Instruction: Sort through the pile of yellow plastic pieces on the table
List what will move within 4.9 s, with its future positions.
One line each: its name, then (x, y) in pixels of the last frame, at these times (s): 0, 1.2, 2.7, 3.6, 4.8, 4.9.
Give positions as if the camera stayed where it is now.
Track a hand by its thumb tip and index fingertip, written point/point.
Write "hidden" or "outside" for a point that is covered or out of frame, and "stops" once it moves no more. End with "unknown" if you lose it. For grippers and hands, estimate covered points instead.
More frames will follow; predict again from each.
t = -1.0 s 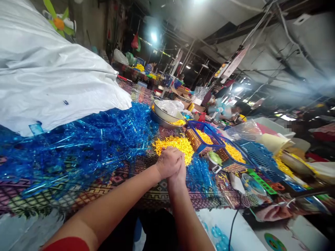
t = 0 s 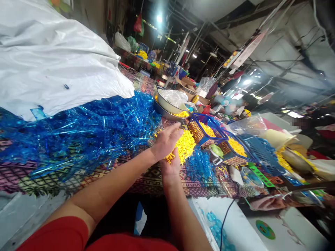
left hand: (181, 132)/(184, 127) (169, 131)/(170, 123) (178, 147)/(176, 148) (176, 150)/(176, 151) (164, 133)/(166, 135) (161, 127)/(163, 129)

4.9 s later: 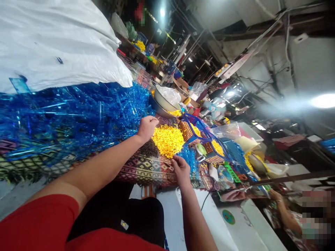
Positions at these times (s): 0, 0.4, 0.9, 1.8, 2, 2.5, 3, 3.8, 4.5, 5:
handful of yellow plastic pieces: hidden hidden hidden hidden hidden hidden (154, 127) (159, 135) (156, 128) (153, 126)
left hand: (158, 121)/(160, 123) (155, 108)/(154, 110) (147, 106)/(146, 108) (156, 114)/(154, 115) (160, 120)/(158, 120) (164, 126)/(164, 128) (156, 121)/(156, 121) (160, 126)/(160, 127) (155, 123)/(154, 121) (154, 120)/(153, 120)
right hand: (174, 160)/(172, 158) (169, 138)/(167, 136) unknown

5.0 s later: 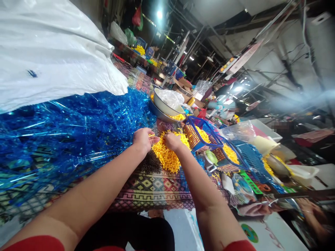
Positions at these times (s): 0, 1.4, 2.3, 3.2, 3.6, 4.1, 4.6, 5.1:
handful of yellow plastic pieces: (152, 137) (155, 140) (160, 147) (164, 150) stops
left hand: (152, 131)/(151, 130) (157, 134)/(156, 133) (163, 140)/(162, 140) (162, 138)/(168, 142) (162, 137)/(166, 143) stops
right hand: (167, 142)/(165, 140) (176, 140)/(175, 139) (185, 148)/(184, 150) (173, 144)/(169, 136) (190, 158)/(188, 157) (184, 156)/(181, 155) (186, 150)/(187, 151) (179, 144)/(178, 142)

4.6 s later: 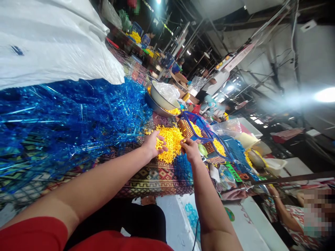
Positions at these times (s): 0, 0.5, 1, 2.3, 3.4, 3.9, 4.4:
right hand: (181, 142)/(182, 143) (174, 137)/(173, 135) (180, 139)/(178, 138) (178, 145)/(176, 145) (179, 139)/(178, 137) (169, 138)/(166, 135) (179, 139)/(178, 137)

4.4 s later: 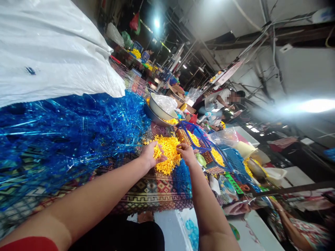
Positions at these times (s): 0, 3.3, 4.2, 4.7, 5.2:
right hand: (177, 149)/(177, 148) (177, 151)/(177, 150) (172, 154)/(169, 149) (172, 148)/(171, 146) (182, 164)/(180, 161)

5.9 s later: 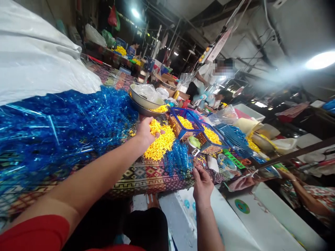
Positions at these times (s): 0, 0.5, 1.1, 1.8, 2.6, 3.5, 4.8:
handful of yellow plastic pieces: (155, 128) (184, 117) (187, 123) stops
left hand: (154, 117)/(157, 120) (186, 106)/(186, 109) (188, 105)/(189, 110) (136, 123)/(140, 131) (144, 136)/(143, 147) (147, 145)/(142, 151) (139, 124)/(139, 128)
right hand: (194, 168)/(194, 165) (192, 168)/(193, 162) (190, 168)/(189, 163) (161, 164)/(159, 161) (149, 166)/(149, 164) (148, 165)/(148, 165) (167, 141)/(166, 137)

